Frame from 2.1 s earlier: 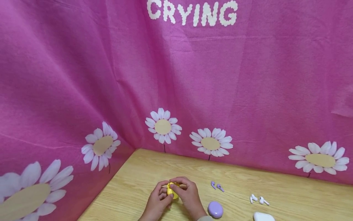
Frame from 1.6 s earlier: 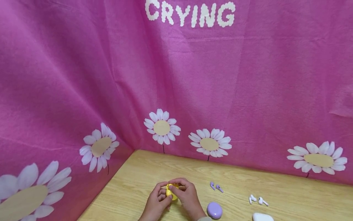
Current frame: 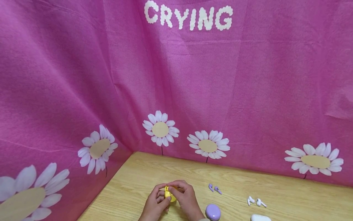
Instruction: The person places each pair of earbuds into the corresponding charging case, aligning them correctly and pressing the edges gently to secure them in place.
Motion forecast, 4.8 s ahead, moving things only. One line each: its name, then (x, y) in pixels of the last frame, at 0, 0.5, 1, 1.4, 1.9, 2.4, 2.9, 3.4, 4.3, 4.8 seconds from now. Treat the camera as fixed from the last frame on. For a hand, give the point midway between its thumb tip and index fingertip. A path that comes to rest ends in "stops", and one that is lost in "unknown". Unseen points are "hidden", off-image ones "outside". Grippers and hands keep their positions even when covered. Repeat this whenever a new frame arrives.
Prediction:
right hand: (171, 182) (171, 182) (172, 182) (172, 182) (173, 182) (173, 181) (175, 179) (178, 183) (178, 188) (178, 187)

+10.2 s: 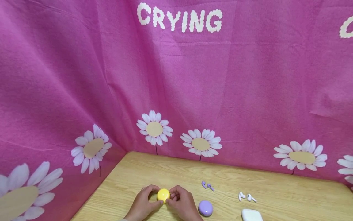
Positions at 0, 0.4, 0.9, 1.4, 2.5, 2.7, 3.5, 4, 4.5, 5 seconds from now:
left hand: (166, 192) (166, 192) (165, 192) (165, 191) (163, 185) (161, 183) (172, 190) (189, 195) (192, 195) (195, 194)
right hand: (170, 194) (171, 193) (170, 193) (170, 193) (172, 187) (173, 185) (175, 192) (194, 201) (219, 193) (215, 194)

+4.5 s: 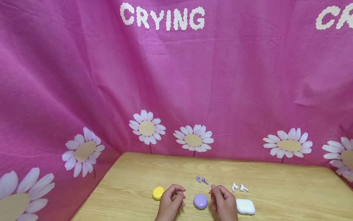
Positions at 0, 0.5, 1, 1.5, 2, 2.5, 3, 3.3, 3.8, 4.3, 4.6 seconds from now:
left hand: (186, 190) (189, 189) (193, 191) (196, 193) (199, 197) (198, 196) (199, 194) stops
right hand: (212, 186) (209, 187) (207, 190) (205, 192) (204, 194) (202, 192) stops

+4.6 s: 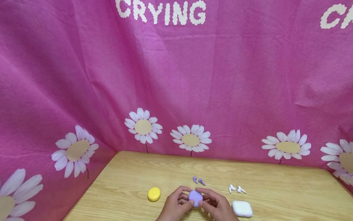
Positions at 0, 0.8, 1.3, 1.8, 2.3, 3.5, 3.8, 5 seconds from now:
left hand: (195, 193) (195, 191) (196, 191) (195, 191) (195, 191) (194, 189) (192, 187) (191, 186)
right hand: (199, 192) (199, 191) (200, 192) (200, 192) (200, 192) (210, 181) (206, 178) (201, 179)

